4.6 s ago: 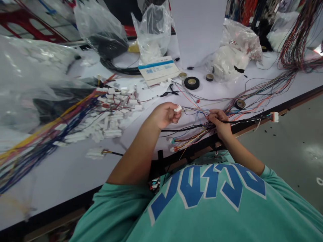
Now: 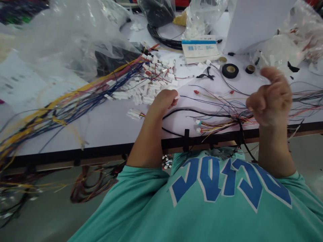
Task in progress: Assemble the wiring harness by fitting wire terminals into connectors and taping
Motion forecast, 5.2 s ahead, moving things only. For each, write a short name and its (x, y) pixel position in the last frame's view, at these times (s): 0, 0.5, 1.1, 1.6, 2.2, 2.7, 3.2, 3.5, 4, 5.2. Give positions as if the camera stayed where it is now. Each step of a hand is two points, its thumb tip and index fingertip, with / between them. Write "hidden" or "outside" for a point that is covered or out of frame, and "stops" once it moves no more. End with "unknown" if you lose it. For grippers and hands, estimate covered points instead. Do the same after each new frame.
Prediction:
multicolored wiring harness with connectors: (237, 119) (231, 119) (226, 118) (229, 118) (230, 119) (233, 118) (234, 117) (235, 116) (236, 116) (235, 121)
left hand: (178, 97)/(174, 99) (200, 136)/(200, 132) (211, 120)/(209, 110) (211, 120)/(208, 118) (214, 120)/(208, 119) (214, 120)/(208, 119) (214, 121)/(208, 120) (214, 119)/(208, 118) (213, 120)/(208, 117) (200, 116)/(203, 116)
right hand: (276, 82)/(262, 81) (220, 105)/(217, 103) (222, 111)/(224, 112) (222, 117)/(220, 121) (220, 120)/(219, 125) (220, 120)/(218, 127) (216, 121)/(215, 128) (219, 120)/(217, 126) (215, 120)/(212, 125) (269, 118)/(267, 120)

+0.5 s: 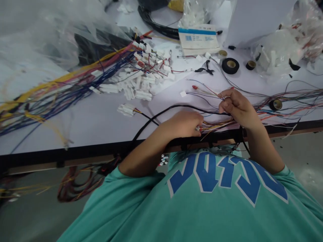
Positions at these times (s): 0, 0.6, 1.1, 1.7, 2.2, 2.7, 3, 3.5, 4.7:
left hand: (198, 134)/(199, 130) (212, 118)/(209, 107) (212, 118)/(208, 116) (215, 119)/(208, 117) (215, 118)/(208, 117) (216, 119)/(209, 117) (215, 118)/(208, 116) (215, 118)/(208, 115) (200, 113)/(202, 113)
right hand: (223, 103)/(218, 100) (223, 109)/(225, 110) (222, 115)/(221, 119) (220, 118)/(219, 123) (221, 118)/(218, 125) (217, 119)/(215, 126) (220, 118)/(217, 124) (215, 118)/(212, 123) (268, 116)/(265, 118)

